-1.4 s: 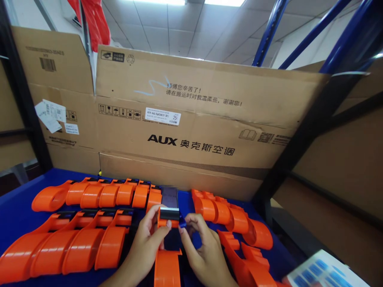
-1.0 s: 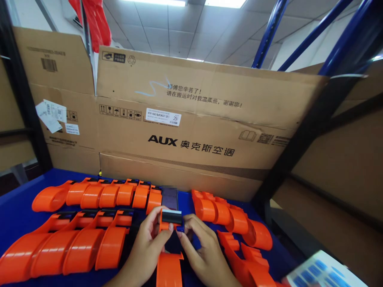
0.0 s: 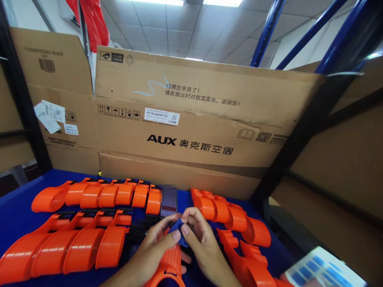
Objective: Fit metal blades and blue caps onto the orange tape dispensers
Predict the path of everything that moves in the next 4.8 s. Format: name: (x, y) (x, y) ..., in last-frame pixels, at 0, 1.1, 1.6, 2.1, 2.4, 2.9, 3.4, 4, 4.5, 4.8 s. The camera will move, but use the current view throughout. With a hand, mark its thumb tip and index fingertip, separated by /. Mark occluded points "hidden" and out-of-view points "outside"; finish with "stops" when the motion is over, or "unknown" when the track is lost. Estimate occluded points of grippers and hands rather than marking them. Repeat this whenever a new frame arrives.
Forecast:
orange tape dispenser: (169, 265) (160, 259) (168, 267) (171, 266) (166, 259) (181, 248) (183, 248) (165, 220) (166, 215) (167, 215)
blue plastic cap: (176, 226) (154, 211) (162, 226) (169, 224) (164, 218) (162, 218) (164, 218) hidden hidden hidden
dark blue plastic guard: hidden hidden (197, 231) (182, 223) (175, 216) (186, 218) (184, 220) (177, 228) stops
left hand: (179, 229)/(180, 215) (153, 207)/(164, 210) (162, 220)/(161, 204) (169, 222)/(173, 216) (162, 216)/(167, 212) (162, 215)/(159, 200) (166, 217)/(160, 200) (157, 219)/(155, 200) (165, 219)/(156, 202) (165, 219)/(156, 203)
right hand: (182, 223)/(183, 219) (172, 272)/(173, 269) (185, 222)/(191, 235) (190, 215)/(190, 224) (179, 227)/(179, 228) (192, 223)/(188, 215) (188, 226)/(183, 216) (177, 242)/(179, 209) (178, 241)/(178, 212) (179, 242)/(178, 213)

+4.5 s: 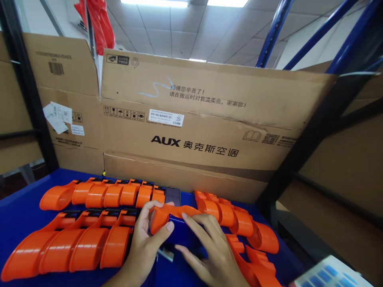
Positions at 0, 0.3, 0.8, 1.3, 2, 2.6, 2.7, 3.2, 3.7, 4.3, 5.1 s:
orange tape dispenser: (172, 217) (175, 216) (185, 233) (189, 245) (199, 215) (196, 216) stops
orange tape dispenser: (207, 205) (207, 205) (207, 205) (207, 205) (207, 205) (207, 205) (206, 204) (213, 202) (188, 240) (158, 247) (164, 253)
dark blue plastic guard: (183, 232) (183, 232) (194, 224) hidden hidden hidden hidden hidden hidden hidden hidden
left hand: (170, 221)/(161, 203) (170, 221)/(161, 204) (153, 212)/(161, 199) (160, 205)/(157, 197) (161, 206)/(162, 205) (163, 210)/(165, 208) (164, 210)/(165, 207) (166, 211)/(168, 210) (169, 208)/(172, 203) (157, 203)/(168, 217) (160, 204)/(170, 217)
right hand: (183, 244)/(183, 214) (183, 245)/(183, 214) (191, 231)/(192, 204) (194, 228)/(186, 210) (198, 222)/(192, 198) (216, 229)/(203, 196) (217, 224)/(207, 197) (215, 214)/(212, 193) (181, 259)/(181, 219) (172, 257)/(173, 252) (168, 262)/(169, 254)

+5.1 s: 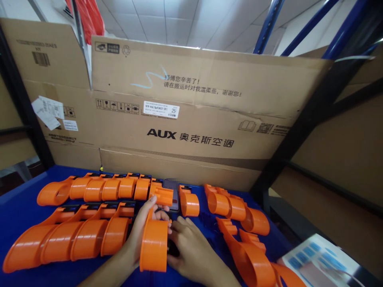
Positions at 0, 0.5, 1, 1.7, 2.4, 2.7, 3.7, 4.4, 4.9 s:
orange tape dispenser: (155, 235) (160, 243) (163, 247) (161, 243) (172, 249) (170, 249) (178, 248) (180, 251) (179, 257)
serrated metal blade: hidden (188, 209) (192, 200) (184, 197) (175, 198) (175, 197) (177, 203) stops
black plastic clip: (191, 247) (191, 247) (191, 247) (191, 247) (191, 247) (191, 247) (186, 211) (175, 206) (177, 207)
left hand: (156, 194)/(167, 207) (163, 198)/(171, 212) (169, 203)/(170, 199) (166, 201)/(166, 199) (171, 207)/(171, 200) (170, 205)/(169, 201) (178, 215)/(174, 203) (173, 212)/(172, 207) (173, 211)/(173, 206)
right hand: (166, 248)/(168, 241) (193, 210)/(193, 214) (197, 201)/(195, 196) (194, 201)/(192, 196) (186, 211)/(178, 204) (203, 210)/(199, 215) (190, 217)/(184, 202) (220, 198)/(212, 190) (206, 221)/(199, 222)

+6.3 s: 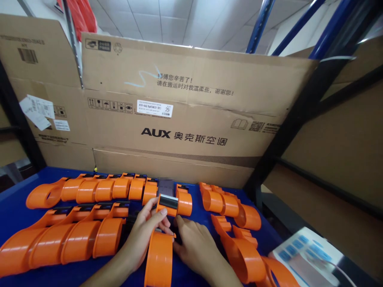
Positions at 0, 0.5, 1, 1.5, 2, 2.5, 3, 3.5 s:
serrated metal blade: (169, 197) (169, 199) (167, 199) (166, 199) (166, 201) (166, 200) (166, 201) (178, 207)
black plastic clip: (168, 203) (168, 204) (166, 205) (165, 205) (165, 207) (166, 206) (166, 207) (174, 214)
blue plastic cap: hidden hidden (188, 212) (187, 216) (182, 213) (179, 215) (178, 218) (185, 225)
left hand: (165, 208)/(165, 204) (169, 211)/(165, 201) (168, 208)/(165, 204) (168, 209)/(165, 205) (168, 210)/(165, 207) (168, 210)/(166, 207) (169, 211)/(166, 207) (173, 217)/(178, 216)
right hand: (173, 236)/(174, 224) (175, 236)/(171, 222) (181, 211)/(185, 219) (180, 212)/(190, 221) (179, 210)/(181, 215) (177, 215)/(180, 223) (175, 218)/(181, 226) (188, 214)/(178, 199)

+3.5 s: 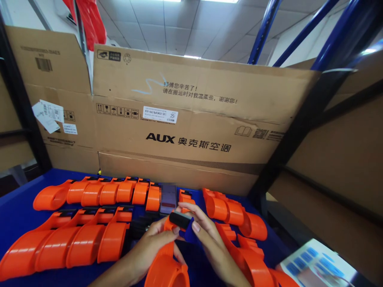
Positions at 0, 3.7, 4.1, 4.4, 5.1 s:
orange tape dispenser: (167, 261) (168, 256) (166, 253) (173, 251) (185, 244)
blue plastic cap: (190, 231) (164, 222) (153, 213) (160, 217) (169, 224)
left hand: (178, 223)/(182, 222) (162, 217)/(172, 204) (152, 204)/(175, 200) (159, 213)/(168, 202) (170, 225)/(165, 199)
right hand: (193, 220)/(183, 205) (182, 234)/(180, 205) (188, 221)/(187, 199) (191, 226)/(188, 203) (187, 230)/(186, 205)

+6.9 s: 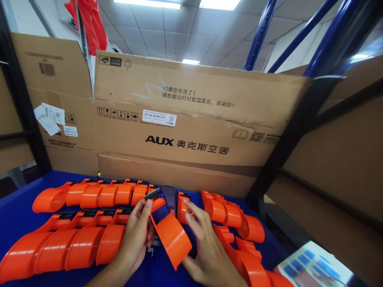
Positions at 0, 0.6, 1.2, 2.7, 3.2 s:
orange tape dispenser: (171, 234) (207, 203) (200, 206) stops
orange tape dispenser: (244, 263) (244, 263) (244, 263) (170, 242) (140, 222)
right hand: (183, 237)/(181, 210) (208, 211)/(212, 190) (205, 219)/(203, 195) (164, 273)/(162, 218) (159, 240)/(156, 235)

